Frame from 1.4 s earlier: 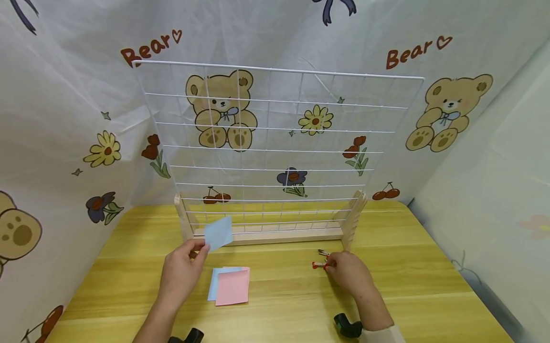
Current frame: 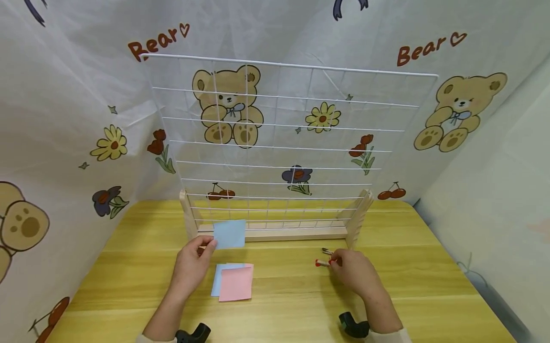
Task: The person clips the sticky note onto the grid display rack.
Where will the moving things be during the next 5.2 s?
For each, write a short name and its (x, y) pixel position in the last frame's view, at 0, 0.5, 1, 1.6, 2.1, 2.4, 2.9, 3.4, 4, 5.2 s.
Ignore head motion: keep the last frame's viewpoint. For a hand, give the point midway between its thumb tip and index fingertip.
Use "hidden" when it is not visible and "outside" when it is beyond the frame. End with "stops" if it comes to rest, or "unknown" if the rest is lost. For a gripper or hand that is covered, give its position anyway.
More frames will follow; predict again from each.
light blue sticky note: (229, 234) (231, 232) (240, 227) (242, 223) stops
wooden clip with red heart: hidden hidden hidden (331, 257) (313, 256) (303, 256) (282, 244) (264, 228) (250, 213) (240, 208)
left hand: (219, 242) (221, 239) (229, 232) (231, 228) stops
right hand: (335, 265) (335, 268) (334, 265) (333, 263) (314, 259) (305, 258) (286, 246) (268, 228) (253, 213) (241, 208)

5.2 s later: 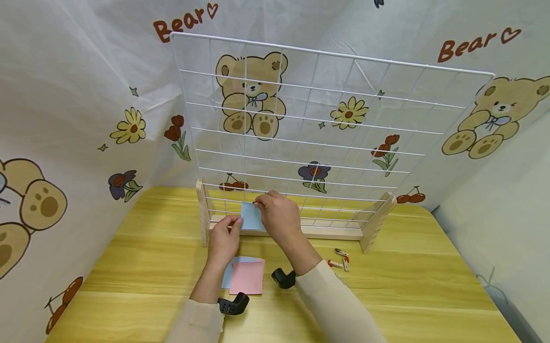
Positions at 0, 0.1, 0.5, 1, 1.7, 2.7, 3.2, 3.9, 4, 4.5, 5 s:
left hand: (245, 219) (245, 219) (246, 219) (243, 219) (245, 222) (248, 224) (252, 228) (259, 234) (259, 234) (261, 253) (253, 270)
right hand: (258, 203) (258, 202) (259, 202) (261, 203) (268, 215) (284, 248) (289, 246) (319, 240) (323, 240) (337, 242) (353, 246)

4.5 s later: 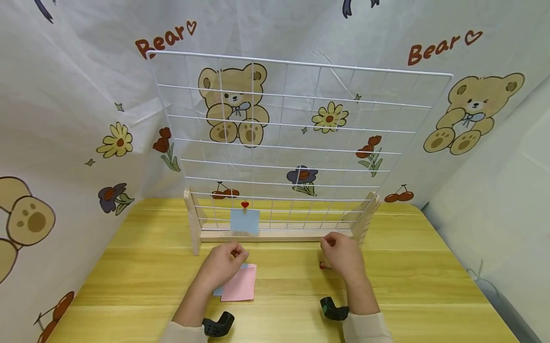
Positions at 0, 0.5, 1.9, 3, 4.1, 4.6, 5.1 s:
pink sticky note: (239, 284) (240, 285) (246, 279) (248, 270) (252, 260) (253, 257) (256, 258)
left hand: (250, 257) (243, 275) (235, 271) (236, 262) (237, 259) (239, 260) (242, 259)
right hand: (325, 243) (341, 246) (345, 262) (343, 259) (346, 262) (347, 254) (341, 253)

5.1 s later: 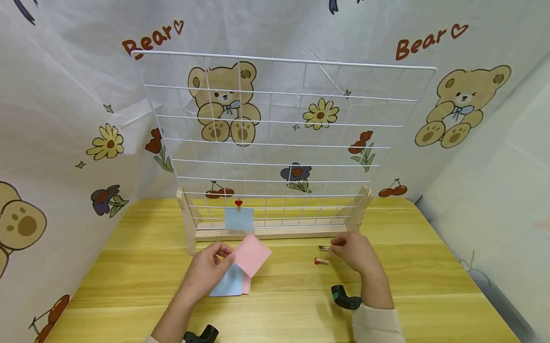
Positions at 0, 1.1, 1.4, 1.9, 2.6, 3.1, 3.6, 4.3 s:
pink sticky note: (251, 255) (274, 229) (274, 225) stops
wooden clip with red heart: (329, 250) (329, 244) (328, 243) (327, 243) (324, 242) (319, 236) (308, 232) (297, 225)
left hand: (237, 257) (264, 238) (265, 235) (269, 233) stops
right hand: (335, 249) (337, 243) (336, 243) (336, 241) (334, 242) (326, 236) (316, 233) (305, 226)

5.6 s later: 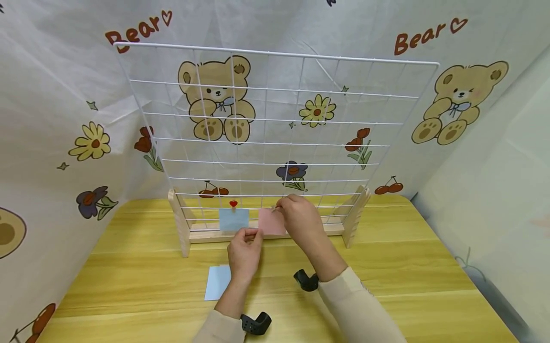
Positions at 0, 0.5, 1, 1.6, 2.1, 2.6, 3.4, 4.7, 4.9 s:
right hand: (280, 208) (279, 209) (279, 208) (283, 206) (286, 209) (286, 223) (289, 242) (337, 249) (338, 252)

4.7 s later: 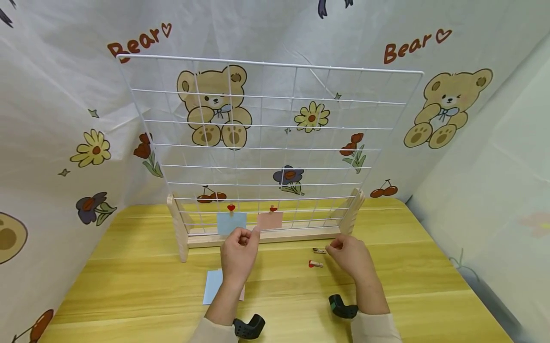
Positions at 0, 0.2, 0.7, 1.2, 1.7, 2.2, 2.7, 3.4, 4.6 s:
light blue sticky note: (216, 287) (216, 287) (216, 287) (216, 287) (222, 288) (224, 289) (224, 291) (224, 292) (227, 286)
left hand: (260, 237) (256, 237) (243, 245) (224, 264) (217, 283) (215, 282) (213, 280) (214, 278) (217, 274)
right hand: (333, 251) (334, 254) (332, 258) (331, 259) (329, 260) (334, 258) (333, 256) (319, 264) (315, 266)

